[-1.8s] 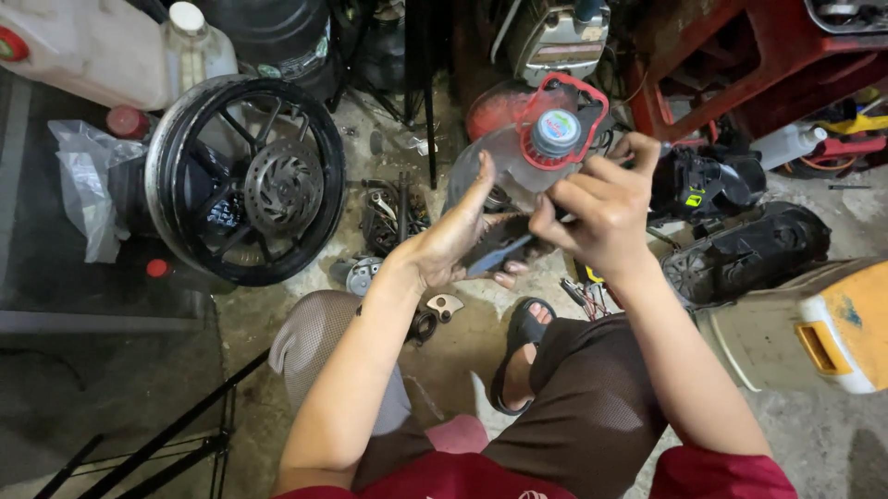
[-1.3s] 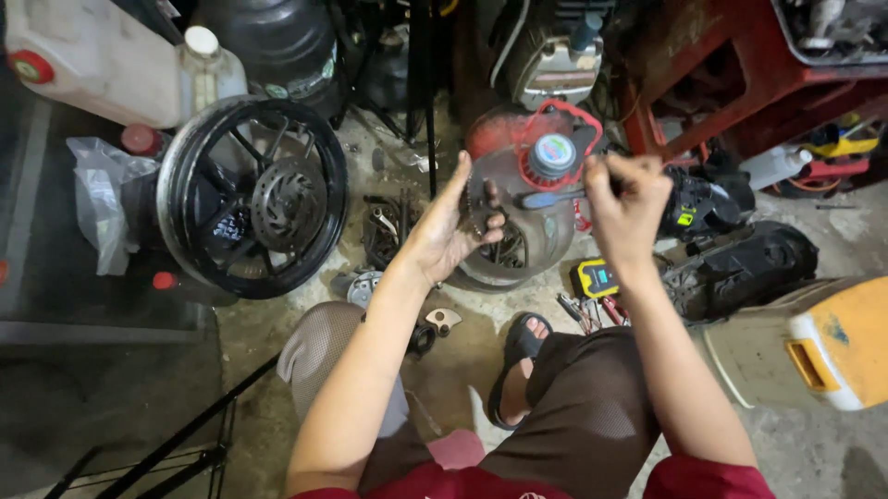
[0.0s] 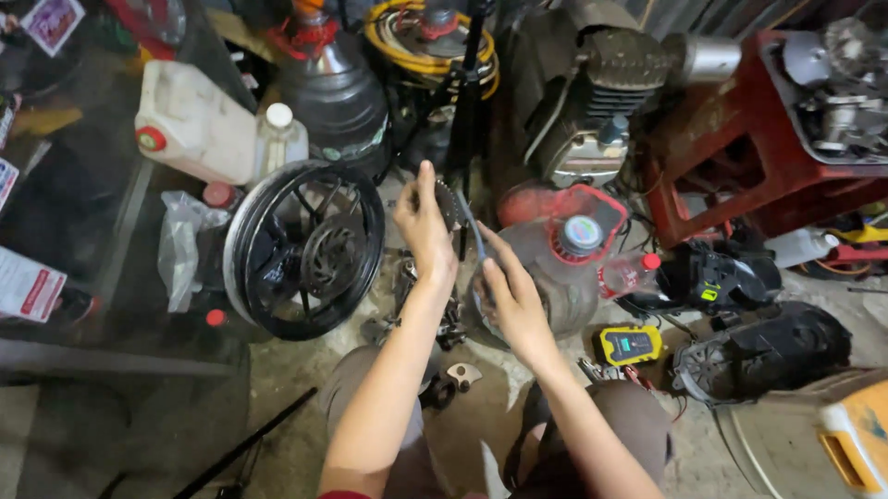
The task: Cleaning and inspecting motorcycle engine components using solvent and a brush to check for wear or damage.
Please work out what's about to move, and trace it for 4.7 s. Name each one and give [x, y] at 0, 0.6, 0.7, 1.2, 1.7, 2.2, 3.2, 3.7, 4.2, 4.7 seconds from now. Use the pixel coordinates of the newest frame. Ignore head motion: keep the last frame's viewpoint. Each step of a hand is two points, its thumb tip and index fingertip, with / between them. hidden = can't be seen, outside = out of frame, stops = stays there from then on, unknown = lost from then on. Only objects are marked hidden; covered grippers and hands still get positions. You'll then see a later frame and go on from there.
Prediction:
small toothed metal sprocket: [444, 207] [443, 221] [451, 222] [447, 227] [443, 225] [459, 230] [455, 231] [457, 235] [453, 232] [462, 225]
blue-grey cleaning brush: [477, 243] [476, 250] [481, 247] [477, 259] [488, 259] [487, 256] [482, 263] [483, 261] [481, 264] [499, 245]
left hand: [426, 163]/[435, 189] [426, 179]/[437, 208] [438, 185]/[447, 212] [434, 184]/[440, 213] [432, 183]/[437, 215] [453, 188]/[456, 217] [444, 188]/[447, 215] [449, 196]/[455, 217] [441, 192]/[446, 221] [447, 210]/[457, 205]
right hand: [497, 255]/[493, 225] [485, 279]/[479, 241] [489, 277]/[485, 239] [484, 289]/[481, 252] [496, 287]/[496, 249] [493, 287]/[492, 250] [494, 291]/[489, 254] [492, 293]/[490, 256] [489, 296]/[487, 259] [507, 270]/[507, 236]

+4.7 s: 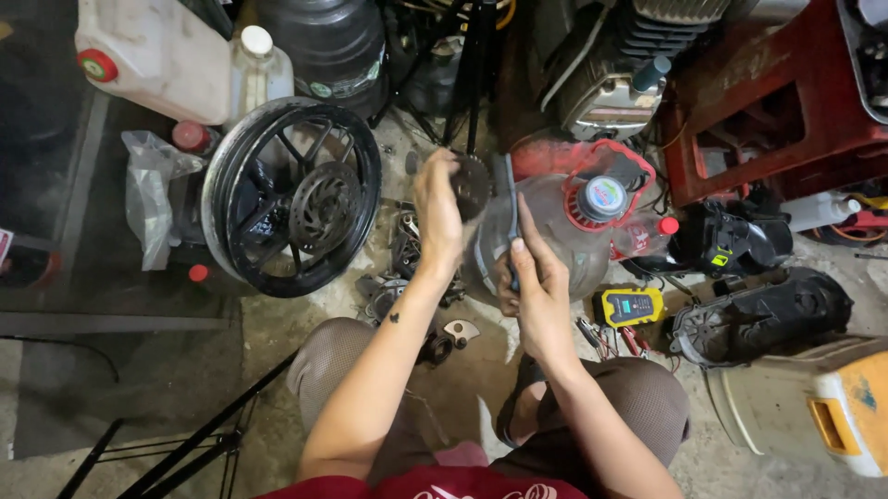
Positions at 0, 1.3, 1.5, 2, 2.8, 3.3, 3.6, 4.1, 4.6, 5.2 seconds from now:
small toothed metal sprocket: [468, 186] [450, 193] [461, 191] [460, 193] [479, 199] [434, 165] [443, 151] [456, 163] [444, 179] [471, 196]
blue-grey cleaning brush: [511, 212] [483, 237] [493, 228] [490, 224] [503, 216] [510, 218] [513, 215] [508, 215] [482, 230] [502, 222]
left hand: [450, 168]/[462, 161] [439, 138]/[454, 178] [455, 143]/[464, 184] [461, 145]/[473, 176] [473, 157]/[481, 181] [393, 142]/[410, 154] [454, 138]/[417, 135] [454, 136]/[456, 145] [414, 124]/[442, 161] [469, 150]/[483, 172]
right hand: [519, 241]/[520, 201] [488, 268]/[491, 223] [503, 264]/[502, 222] [497, 262]/[496, 218] [513, 251]/[511, 208] [518, 251]/[519, 209] [519, 246]/[521, 203] [518, 243]/[519, 202] [490, 263]/[490, 221] [505, 258]/[510, 214]

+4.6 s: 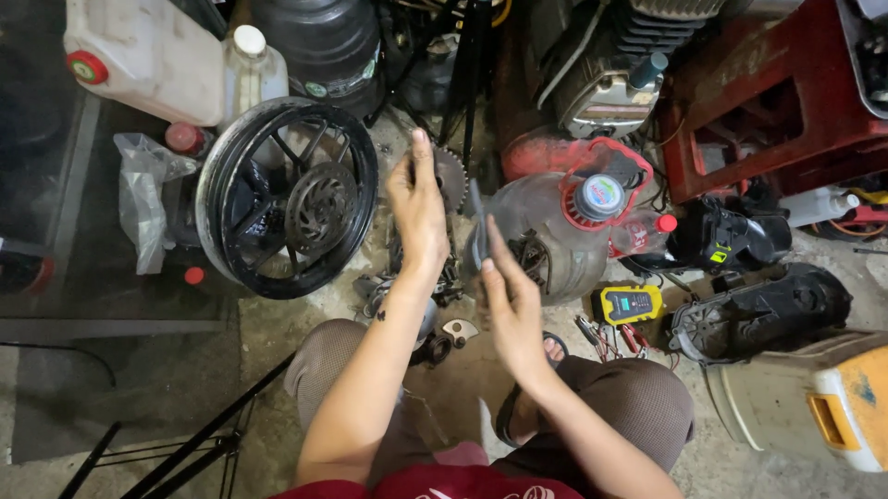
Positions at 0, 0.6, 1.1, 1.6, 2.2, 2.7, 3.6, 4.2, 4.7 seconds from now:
small toothed metal sprocket: [441, 180] [469, 197] [477, 203] [486, 207] [481, 205] [467, 173] [442, 188] [459, 199] [445, 195]
blue-grey cleaning brush: [480, 231] [501, 224] [503, 221] [511, 213] [527, 209] [534, 208] [490, 234] [488, 230] [481, 236]
left hand: [410, 125]/[439, 162] [466, 150]/[481, 173] [468, 157]/[478, 176] [481, 160]/[485, 188] [476, 152]/[487, 197] [467, 163]/[440, 128] [415, 127]/[436, 169] [450, 153]/[465, 178] [439, 147]/[456, 173]
right hand: [488, 265]/[488, 222] [503, 259]/[509, 215] [510, 253]/[514, 210] [518, 244]/[516, 203] [536, 240]/[536, 198] [538, 235]/[542, 196] [498, 273]/[504, 225] [494, 267]/[497, 222] [488, 274]/[485, 230]

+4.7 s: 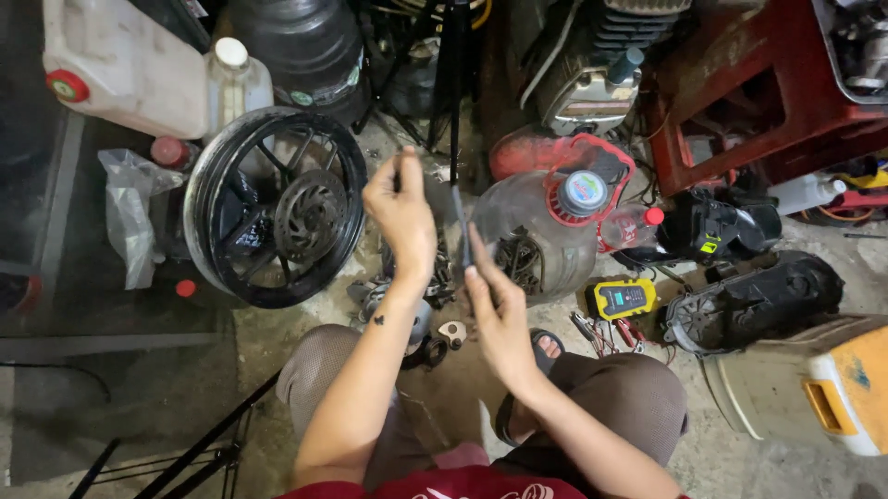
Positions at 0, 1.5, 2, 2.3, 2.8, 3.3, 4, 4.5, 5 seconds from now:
small toothed metal sprocket: [426, 198] [452, 170] [438, 183] [466, 201] [454, 199] [435, 193] [441, 194] [494, 214] [528, 237]
blue-grey cleaning brush: [463, 237] [516, 207] [477, 226] [496, 213] [486, 220] [474, 229] [488, 225] [532, 248] [567, 265]
left hand: [418, 151]/[435, 176] [447, 152]/[439, 157] [433, 146]/[442, 167] [456, 159]/[468, 180] [445, 152]/[457, 184] [417, 142]/[434, 166] [432, 151]/[439, 186] [493, 174]/[486, 218] [535, 191]/[527, 233]
right hand: [471, 274]/[467, 231] [523, 231]/[525, 191] [487, 258]/[486, 216] [501, 247]/[501, 205] [493, 254]/[492, 213] [489, 257]/[487, 215] [492, 254]/[491, 207] [533, 278]/[539, 232] [566, 299]/[574, 253]

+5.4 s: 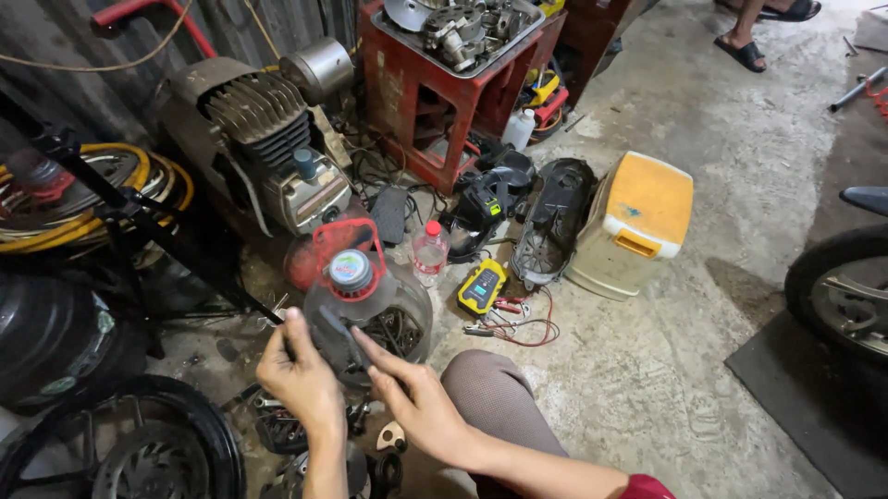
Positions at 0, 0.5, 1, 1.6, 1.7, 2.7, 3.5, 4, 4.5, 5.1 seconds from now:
small toothed metal sprocket: [318, 344] [316, 345] [276, 354] [229, 375] [249, 367] [234, 378] [210, 345] [216, 371] [227, 370] [255, 364]
blue-grey cleaning brush: [352, 344] [348, 348] [326, 365] [291, 387] [290, 376] [278, 387] [277, 314] [260, 364] [275, 360] [280, 350]
left hand: [291, 313]/[319, 327] [288, 316]/[317, 341] [241, 325]/[260, 324] [185, 352]/[226, 362] [204, 347]/[241, 355] [184, 356]/[225, 366] [203, 337]/[179, 341] [170, 356]/[197, 356] [182, 352]/[211, 357] [215, 340]/[240, 346]
right hand: [372, 372]/[353, 328] [366, 377]/[349, 332] [348, 393]/[325, 350] [317, 415]/[291, 374] [316, 402]/[291, 363] [311, 410]/[274, 377] [301, 331]/[273, 299] [289, 381]/[254, 350] [304, 365]/[272, 338] [306, 364]/[280, 337]

